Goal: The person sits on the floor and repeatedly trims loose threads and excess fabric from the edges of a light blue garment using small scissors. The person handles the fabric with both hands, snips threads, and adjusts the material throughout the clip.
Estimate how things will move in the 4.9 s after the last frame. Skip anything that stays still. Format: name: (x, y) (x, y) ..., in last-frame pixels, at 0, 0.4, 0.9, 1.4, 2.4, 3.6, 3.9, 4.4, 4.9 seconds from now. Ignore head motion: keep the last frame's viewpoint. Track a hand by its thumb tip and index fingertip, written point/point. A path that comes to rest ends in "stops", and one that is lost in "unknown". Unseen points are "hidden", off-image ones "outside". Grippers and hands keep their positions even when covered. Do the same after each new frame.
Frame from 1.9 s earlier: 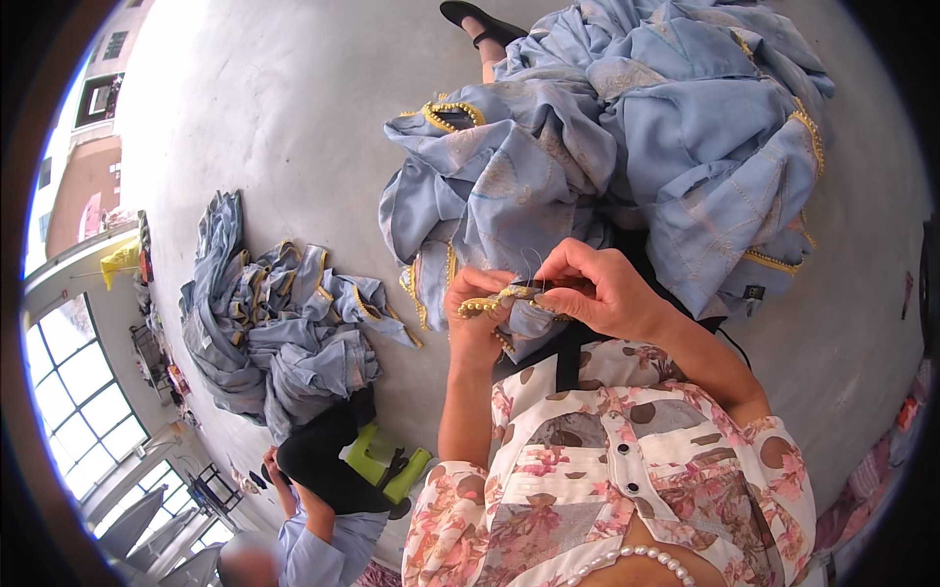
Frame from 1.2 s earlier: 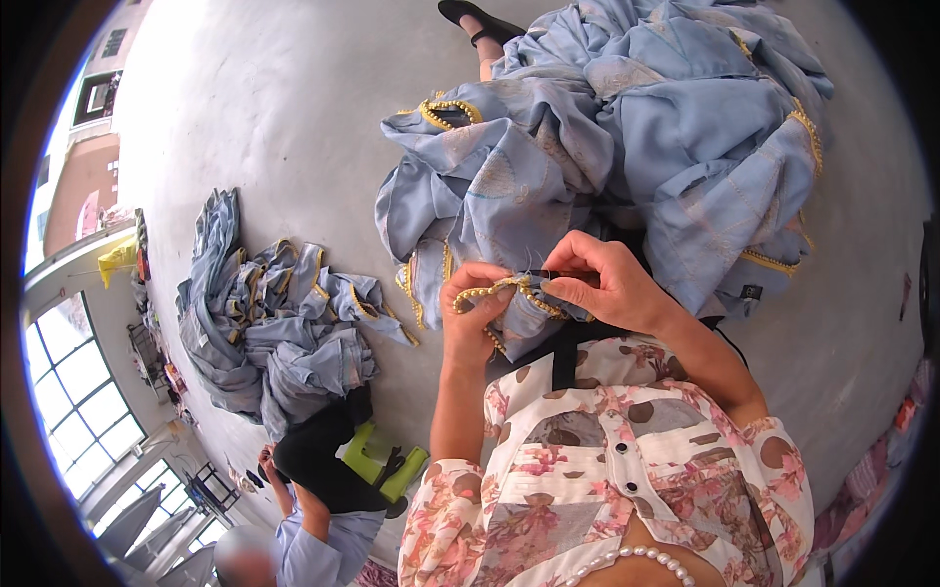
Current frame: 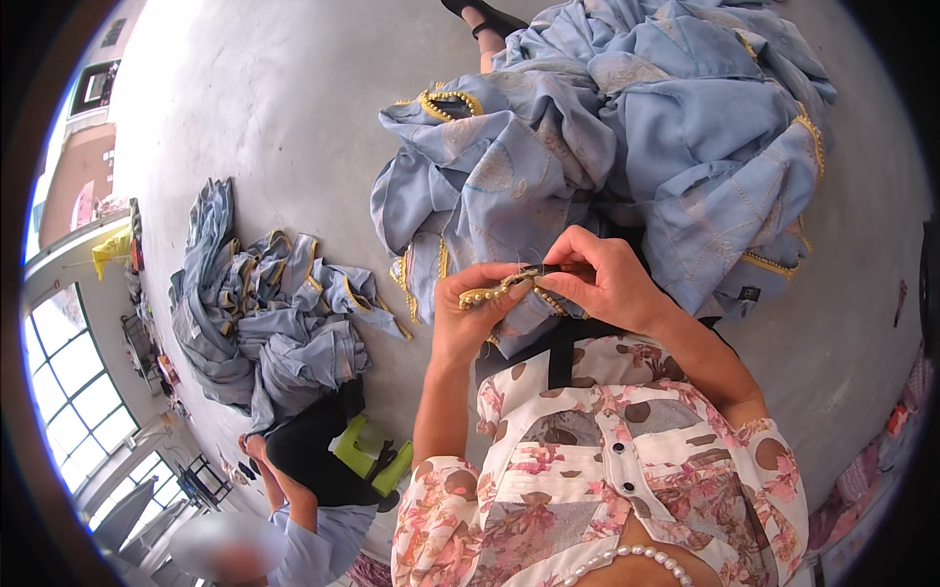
small black thread scissors: (552, 270) (551, 272) (580, 263) (559, 273) hidden hidden hidden hidden hidden
light blue garment with gold trim: (646, 179) (648, 180) (647, 181) (649, 182) (675, 181) (672, 113) (707, 129) (698, 139) (723, 129)
light blue garment with gold trim: hidden hidden hidden hidden (438, 207) (438, 207) (438, 207) (483, 204) (456, 242)
left hand: (521, 285)/(521, 268) (527, 292)/(522, 277) (526, 282)/(519, 268) (531, 290)/(524, 277) (453, 266)/(438, 242) (642, 169)/(635, 142) (732, 289)/(758, 269) (430, 204)/(396, 188) (480, 300)/(452, 273)
right hand: (541, 283)/(557, 264) (541, 285)/(559, 267) (558, 270)/(569, 254) (552, 289)/(567, 269) (732, 163)/(727, 146) (729, 63)/(730, 59) (798, 205)/(801, 193) (831, 207)/(841, 185) (751, 161)/(750, 142)

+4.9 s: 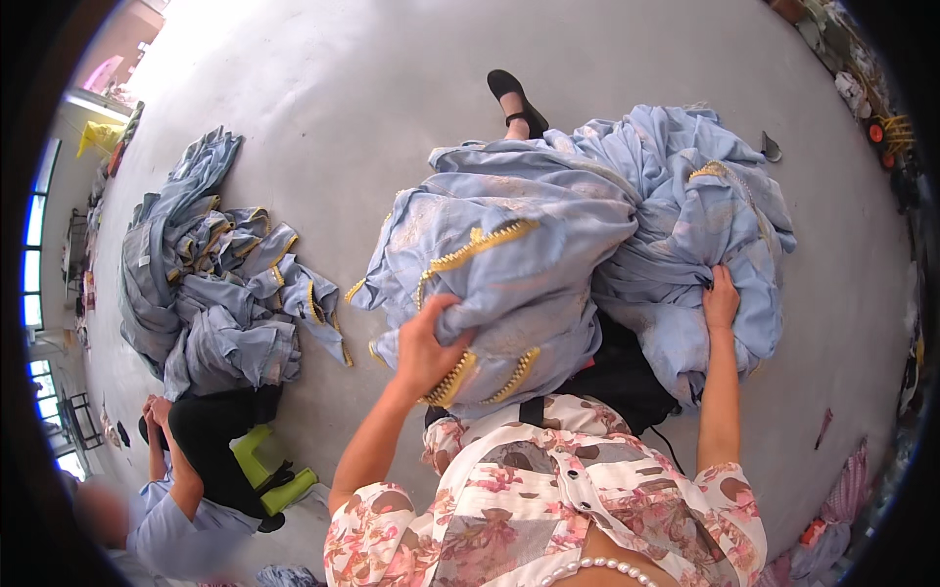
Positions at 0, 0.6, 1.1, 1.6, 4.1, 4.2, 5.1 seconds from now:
small black thread scissors: hidden (622, 263) (659, 158) (646, 196) hidden hidden (606, 317)
light blue garment with gold trim: (693, 257) (715, 200) stops
light blue garment with gold trim: (499, 264) (483, 285) (518, 259) (517, 266) (570, 292) (571, 292) (636, 257)
left hand: (470, 333)/(456, 301) (471, 375)/(468, 374) (431, 345)/(440, 332) (441, 349)/(430, 339) (500, 373)/(499, 345) (508, 385)/(511, 361) (534, 293)/(540, 302)
right hand: (709, 286)/(712, 271) (610, 259)/(612, 237) (620, 151)/(622, 155) (615, 185)/(623, 170) (793, 258)/(797, 252) (795, 258)/(800, 250) (582, 323)/(580, 308)

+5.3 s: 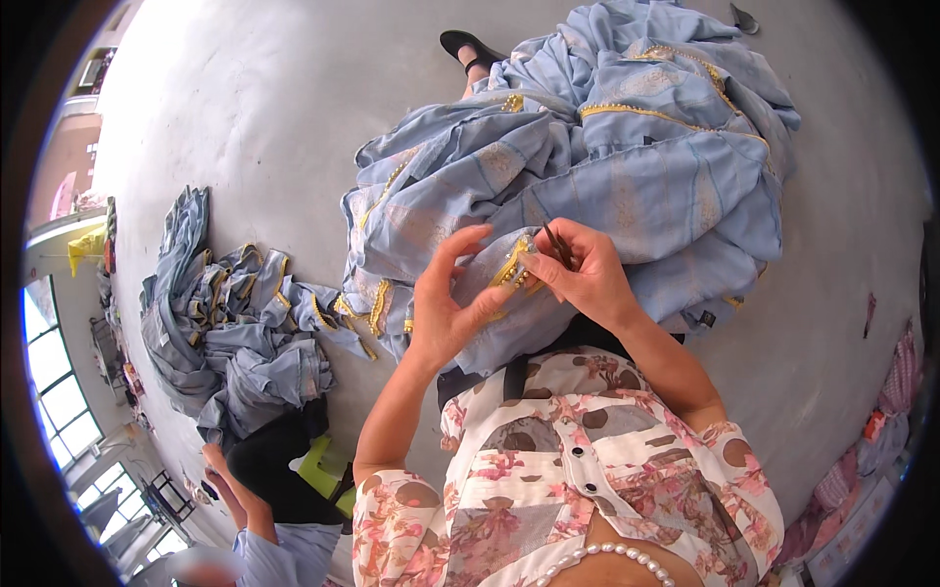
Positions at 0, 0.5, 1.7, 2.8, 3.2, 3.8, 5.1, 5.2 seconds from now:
small black thread scissors: (561, 249) (563, 223) (566, 221) (569, 236) (562, 251) (591, 261) (603, 301) (602, 299)
light blue garment with gold trim: (555, 203) (544, 205) (535, 200) (542, 201) (543, 201) (557, 205) (558, 215) (559, 214)
left hand: (503, 268)/(488, 238) (486, 270)/(500, 249) (509, 273)/(514, 247) (510, 270)/(524, 256) (519, 278)/(529, 268) (414, 236)/(411, 218) (559, 316)/(557, 301) (563, 315)/(560, 302)
right hand: (524, 260)/(531, 260) (523, 227)/(521, 229) (521, 233)/(531, 222) (555, 247)/(562, 234) (537, 253)/(548, 242) (576, 275)/(583, 241) (573, 307)/(585, 290) (574, 299)/(588, 294)

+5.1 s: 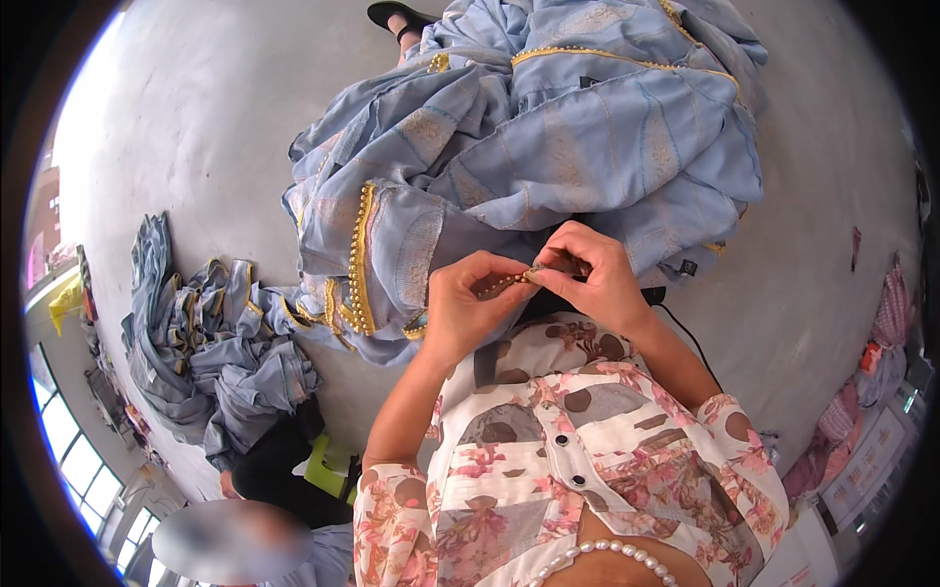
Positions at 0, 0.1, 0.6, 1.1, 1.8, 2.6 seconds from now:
small black thread scissors: (570, 266) (568, 263) (585, 233) (555, 265) (540, 286) hidden
left hand: (524, 286)/(519, 270) (527, 286)/(522, 271) (517, 280)/(520, 259) (527, 286)/(526, 270) (498, 309)/(496, 297) (319, 296)/(303, 292)
right hand: (537, 276)/(548, 255) (536, 268)/(551, 259) (564, 246)/(577, 228) (542, 277)/(558, 255) (520, 305)/(512, 280) (724, 123)/(722, 123)

